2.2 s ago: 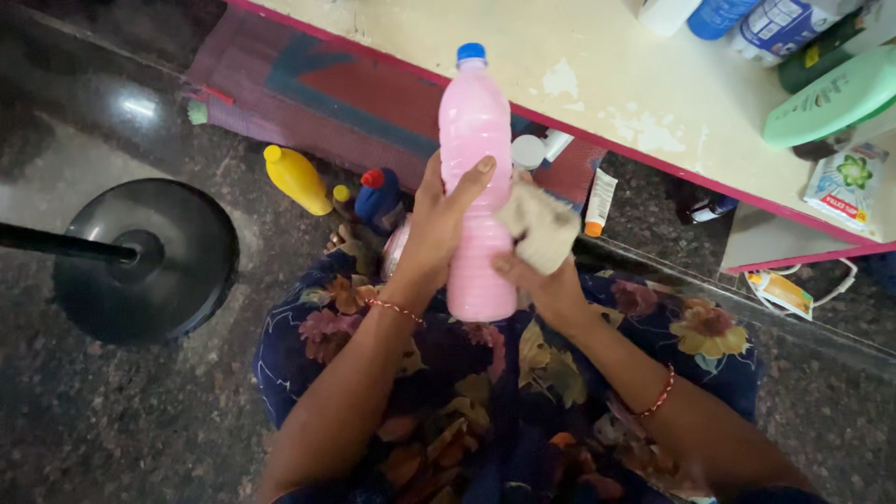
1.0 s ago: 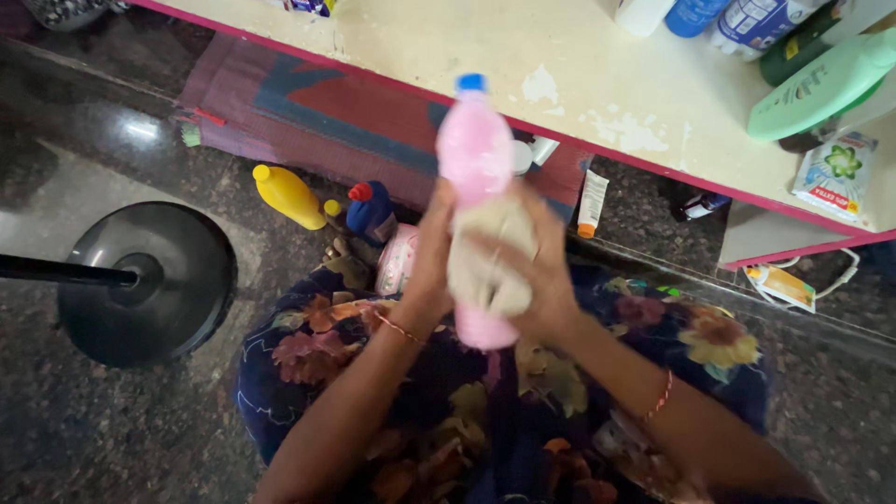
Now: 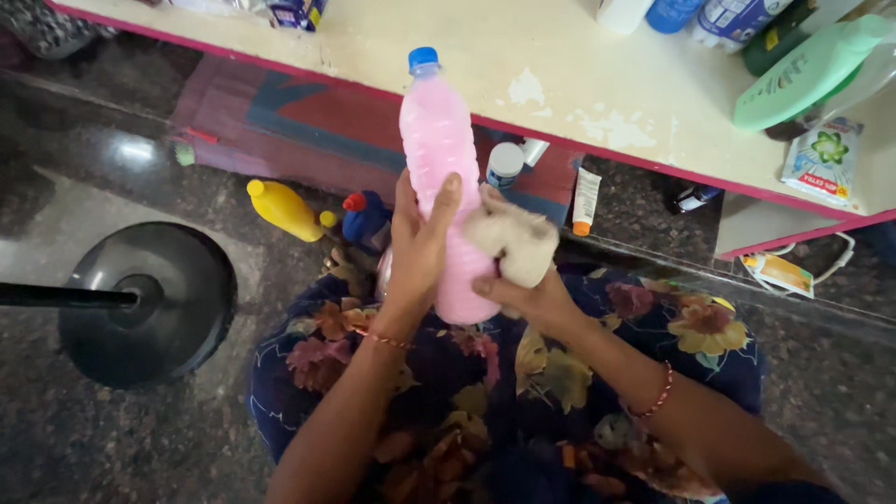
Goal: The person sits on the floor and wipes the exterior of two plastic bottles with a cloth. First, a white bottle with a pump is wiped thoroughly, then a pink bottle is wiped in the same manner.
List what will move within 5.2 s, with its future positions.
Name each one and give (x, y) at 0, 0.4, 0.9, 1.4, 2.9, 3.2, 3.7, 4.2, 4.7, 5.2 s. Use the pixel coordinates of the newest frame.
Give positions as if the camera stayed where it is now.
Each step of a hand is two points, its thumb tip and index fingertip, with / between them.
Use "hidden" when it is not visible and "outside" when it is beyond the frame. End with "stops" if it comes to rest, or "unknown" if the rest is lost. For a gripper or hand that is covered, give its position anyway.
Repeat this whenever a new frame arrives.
pink plastic bottle with blue cap: (447, 190) (524, 223) (434, 192) (490, 206) (435, 209) (512, 236) (454, 199) (528, 258) (459, 192) (486, 218)
beige cloth: (512, 238) (604, 155) (539, 237) (533, 234) (516, 256) (587, 175) (530, 235) (596, 174) (490, 299) (506, 264)
left hand: (445, 182)/(438, 157) (513, 215)/(519, 187) (373, 182)/(467, 178) (494, 192)/(489, 174) (373, 175)/(445, 162) (494, 210)/(507, 187) (433, 164)/(432, 133) (526, 214)/(515, 186) (412, 165)/(457, 162) (453, 176)/(482, 171)
right hand: (482, 282)/(484, 225) (550, 182)/(578, 132) (513, 265)/(493, 239) (489, 259)/(517, 194) (480, 298)/(478, 257) (545, 189)/(546, 161) (512, 265)/(480, 251) (555, 183)/(578, 137) (466, 337)/(475, 272) (490, 295)/(510, 236)

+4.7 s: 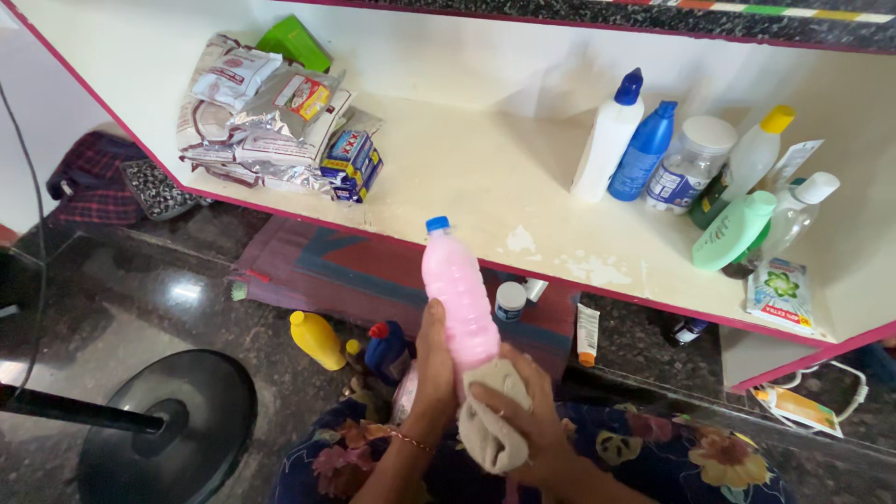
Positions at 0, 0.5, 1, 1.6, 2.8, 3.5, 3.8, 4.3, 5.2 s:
pink plastic bottle with blue cap: (468, 325) (489, 345) (472, 329) (505, 362) (502, 363) (478, 363) (464, 344) (439, 327) (463, 349)
beige cloth: (493, 414) (506, 384) (535, 373) (539, 361) (533, 311) (486, 374) (478, 397) (512, 360) (472, 387)
left hand: (431, 304)/(466, 302) (462, 312)/(485, 309) (468, 308)/(471, 288) (491, 334)/(500, 326) (493, 336)/(498, 328) (439, 326)/(481, 328) (427, 322)/(467, 315) (391, 305)/(455, 302) (428, 319)/(473, 323)
right hand: (474, 452)/(480, 389) (494, 413)/(508, 359) (496, 417)/(507, 352) (515, 374)/(526, 340) (508, 330)/(527, 280) (464, 393)/(468, 345) (461, 414)/(467, 372) (494, 393)/(472, 376) (464, 412)/(456, 368)

